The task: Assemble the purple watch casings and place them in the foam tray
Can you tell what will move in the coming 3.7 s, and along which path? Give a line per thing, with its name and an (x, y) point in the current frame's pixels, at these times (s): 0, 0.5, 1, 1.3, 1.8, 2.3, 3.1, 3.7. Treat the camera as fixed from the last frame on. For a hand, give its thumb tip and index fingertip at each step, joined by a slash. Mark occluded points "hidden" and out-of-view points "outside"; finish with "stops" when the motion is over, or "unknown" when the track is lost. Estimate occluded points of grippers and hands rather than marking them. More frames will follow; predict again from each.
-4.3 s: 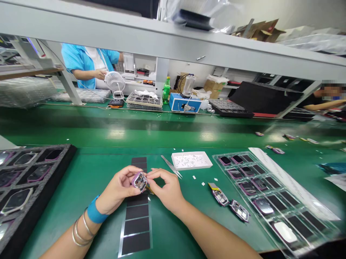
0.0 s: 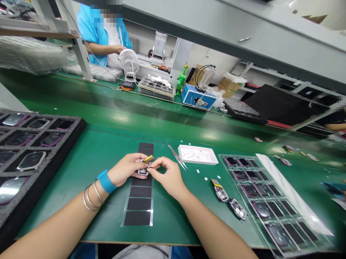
purple watch casing with yellow-taped battery: (143, 170) (143, 170) (144, 169) (147, 168) (146, 166) (147, 161) (149, 162) (150, 162)
left hand: (152, 165)/(151, 161) (151, 167)/(152, 163) (152, 164)/(151, 162) (153, 166)/(154, 162) (151, 164)/(153, 157) (150, 160)/(153, 153) stops
right hand: (149, 169)/(152, 167) (147, 171)/(150, 168) (148, 168)/(150, 158) (154, 160)/(153, 161) (151, 164)/(147, 165) (150, 165)/(146, 165) (151, 167)/(149, 150) (150, 168)/(150, 150)

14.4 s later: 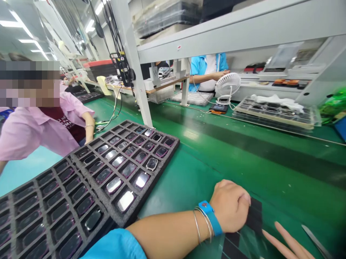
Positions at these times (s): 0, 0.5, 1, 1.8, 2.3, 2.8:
purple watch casing with yellow-taped battery: hidden hidden outside (266, 221) (252, 204) (241, 191)
left hand: (244, 195)/(249, 205) (251, 203)/(250, 206) (256, 215)/(259, 197) unknown

